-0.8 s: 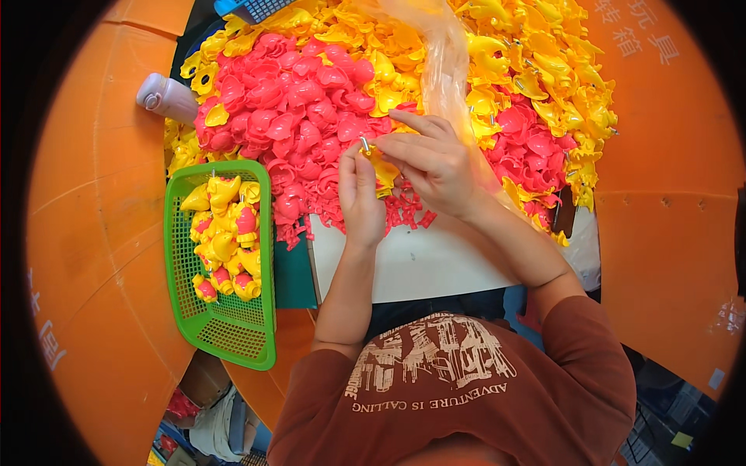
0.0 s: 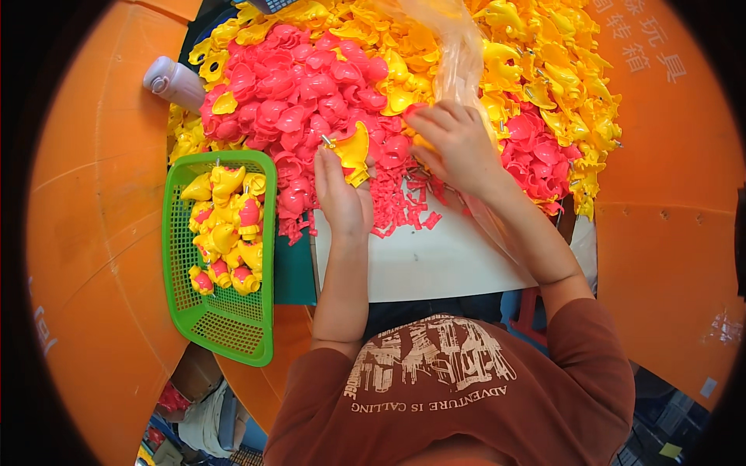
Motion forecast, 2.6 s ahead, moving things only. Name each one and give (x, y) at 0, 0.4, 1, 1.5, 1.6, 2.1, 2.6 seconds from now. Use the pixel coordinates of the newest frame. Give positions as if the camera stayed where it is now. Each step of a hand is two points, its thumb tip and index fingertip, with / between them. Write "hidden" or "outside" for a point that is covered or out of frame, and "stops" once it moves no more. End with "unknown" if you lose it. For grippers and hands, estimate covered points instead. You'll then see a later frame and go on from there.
yellow and pink toy body with metal pin: (352, 154) (371, 156) (375, 168) (378, 172) (373, 168) (385, 172) (352, 160)
yellow plastic toy half shell: (420, 140) (419, 131) (381, 157) (386, 158) (381, 156) (387, 166) (357, 153)
left hand: (323, 150)/(339, 137) (340, 148)/(359, 139) (342, 158)/(368, 133) (344, 155)/(372, 130) (347, 155)/(369, 131) (380, 178)/(374, 140) (351, 174)/(342, 153)
right hand: (417, 151)/(414, 115) (425, 153)/(428, 143) (393, 191)/(383, 151) (400, 181)/(389, 145) (396, 181)/(384, 144) (401, 153)/(389, 136) (370, 141)/(376, 143)

